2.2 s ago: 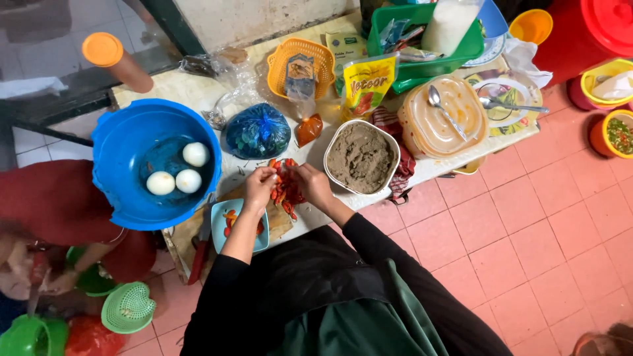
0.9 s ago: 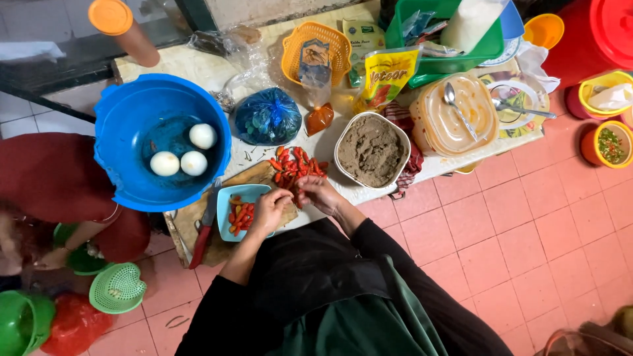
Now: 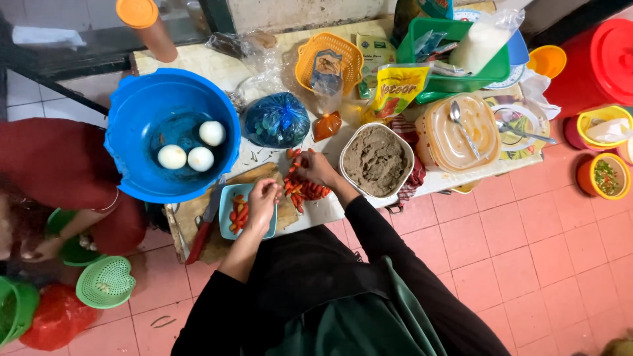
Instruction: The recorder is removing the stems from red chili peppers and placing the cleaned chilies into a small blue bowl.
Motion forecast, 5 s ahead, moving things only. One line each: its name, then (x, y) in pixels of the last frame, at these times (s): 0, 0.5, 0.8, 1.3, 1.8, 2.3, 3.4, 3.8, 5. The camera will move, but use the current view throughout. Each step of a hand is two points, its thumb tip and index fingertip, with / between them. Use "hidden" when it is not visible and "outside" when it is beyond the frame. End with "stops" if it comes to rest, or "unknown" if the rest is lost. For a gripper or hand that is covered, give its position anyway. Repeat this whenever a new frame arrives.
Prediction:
red chili peppers: (302, 166) (300, 175) (300, 175) (284, 185) (304, 187) (302, 167) (312, 174) (313, 182) (299, 169)
left hand: (277, 185)/(276, 181) (291, 181)/(292, 177) (289, 179)/(292, 180) (266, 191)/(270, 192) (228, 209)/(232, 204) (243, 200)/(244, 199) (307, 177)/(303, 173) (308, 189)/(305, 182) (293, 181)/(291, 178)
right hand: (297, 174)/(297, 166) (296, 182)/(295, 171) (300, 172)/(298, 167) (277, 186)/(276, 182) (301, 205)/(296, 190) (300, 178)/(301, 174) (318, 181)/(317, 167) (310, 191)/(313, 181) (303, 174)/(305, 168)

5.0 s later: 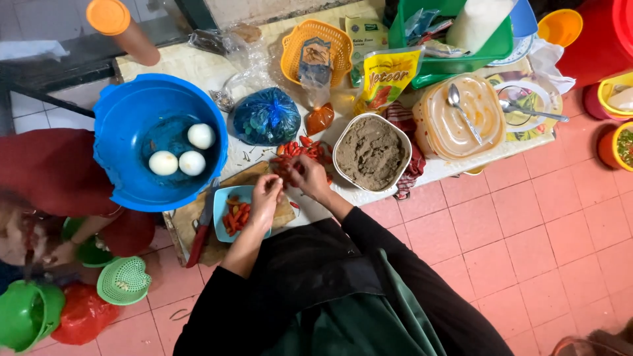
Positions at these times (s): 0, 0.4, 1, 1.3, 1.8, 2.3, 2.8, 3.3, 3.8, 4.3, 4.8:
red chili peppers: (286, 168) (294, 197) (294, 160) (283, 181) (289, 186) (303, 163) (301, 168) (299, 177) (298, 181) (322, 187) (289, 205)
left hand: (281, 180)/(278, 177) (288, 194)/(290, 193) (258, 186)/(260, 182) (277, 183)/(275, 181) (285, 187)/(286, 186) (276, 190)/(279, 186) (279, 188)/(279, 186) (293, 183)/(293, 179) (282, 183)/(284, 180) (233, 180)/(240, 184) (287, 204)/(285, 200)
right hand: (290, 172)/(291, 166) (292, 204)/(292, 197) (287, 178)/(297, 170) (284, 190)/(285, 182) (291, 194)/(290, 188) (312, 156)/(320, 147) (305, 167)/(310, 163) (300, 171)/(297, 172) (302, 176)/(300, 175) (316, 197)/(323, 194) (286, 213)/(288, 204)

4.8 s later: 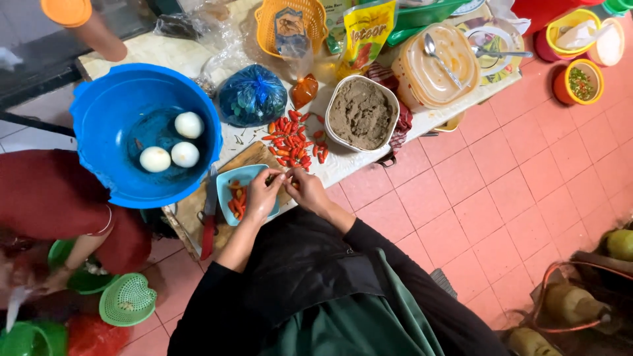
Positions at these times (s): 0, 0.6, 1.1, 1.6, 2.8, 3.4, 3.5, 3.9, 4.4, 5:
red chili peppers: (288, 178) (237, 193) (293, 146) (292, 153) (286, 125) (288, 136) (288, 139) (297, 139) (296, 142) (294, 155)
left hand: (286, 177)/(283, 174) (221, 190)/(227, 187) (235, 177)/(238, 169) (284, 155)/(282, 152) (260, 156)/(263, 152) (274, 149)/(275, 146) (277, 147)/(278, 144) (280, 144)/(280, 141) (288, 150)/(290, 146) (292, 162)/(293, 160)
right hand: (286, 186)/(287, 177) (253, 203)/(247, 194) (301, 148)/(300, 143) (292, 160)/(291, 151) (292, 139)/(289, 123) (290, 145)/(288, 136) (291, 143)/(289, 136) (294, 140)/(294, 132) (295, 146)/(295, 139) (294, 147)/(293, 152)

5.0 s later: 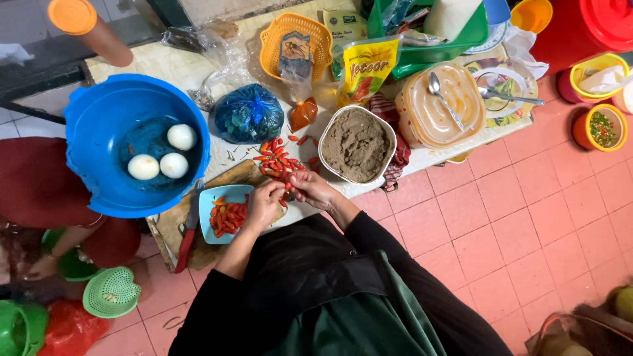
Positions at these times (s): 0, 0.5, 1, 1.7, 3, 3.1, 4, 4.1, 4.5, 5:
red chili peppers: (289, 184) (278, 164) (291, 157) (284, 164) (280, 166) (282, 169) (278, 166) (275, 167) (265, 154) (262, 183)
left hand: (286, 191)/(288, 188) (246, 184)/(253, 186) (265, 172)/(266, 171) (273, 162)/(274, 162) (277, 166)/(277, 163) (274, 163)/(275, 161) (242, 160)/(243, 152) (247, 157)/(241, 145) (251, 162)/(247, 144) (260, 189)/(262, 192)
right hand: (290, 177)/(288, 181) (271, 148)/(285, 140) (286, 163)/(287, 157) (275, 173)/(276, 164) (279, 165)/(279, 161) (282, 159)/(280, 157) (269, 154)/(268, 152) (263, 153)/(261, 149) (263, 155)/(263, 150) (264, 181)/(261, 175)

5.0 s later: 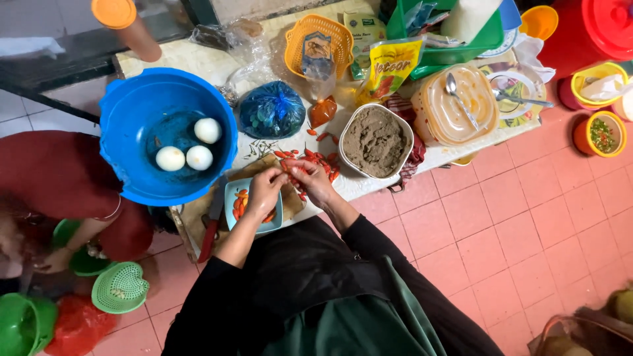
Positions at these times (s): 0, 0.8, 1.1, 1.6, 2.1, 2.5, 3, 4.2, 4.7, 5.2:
red chili peppers: (289, 170) (302, 166) (308, 176) (309, 163) (304, 157) (309, 155) (304, 159) (313, 183) (302, 166) (292, 160)
left hand: (287, 176)/(289, 178) (282, 155)/(283, 140) (307, 144)/(313, 133) (310, 138)/(309, 136) (300, 155)/(300, 153) (299, 162)/(302, 158) (305, 168)/(302, 165) (281, 167)/(284, 161) (285, 168)/(285, 163) (284, 159)/(284, 155)
right hand: (291, 167)/(288, 162) (307, 163)/(304, 146) (320, 149)/(318, 137) (311, 157)/(313, 152) (305, 159)/(304, 152) (309, 154)/(309, 149) (305, 158)/(307, 151) (312, 208)/(312, 190) (308, 161)/(304, 154) (298, 162)/(302, 157)

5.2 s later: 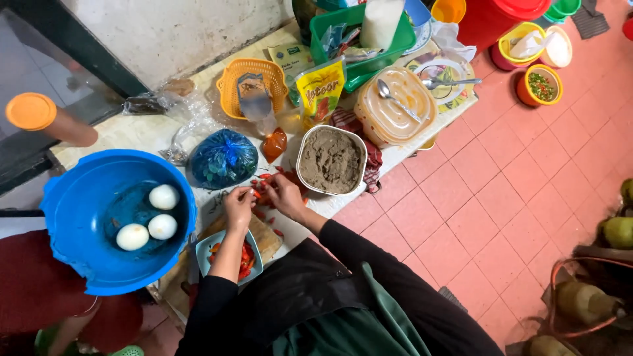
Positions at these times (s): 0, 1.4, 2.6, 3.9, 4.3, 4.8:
red chili peppers: (259, 191) (248, 222) (273, 196) (269, 193) (269, 192) (275, 212)
left hand: (253, 191)/(252, 188) (236, 193)/(226, 175) (271, 202)/(267, 191) (267, 200)/(267, 195) (263, 194)/(263, 191) (249, 197)/(247, 201)
right hand: (264, 191)/(268, 186) (250, 230)/(246, 217) (273, 203)/(271, 190) (269, 187)/(266, 184) (269, 190)/(267, 186) (271, 203)/(268, 206)

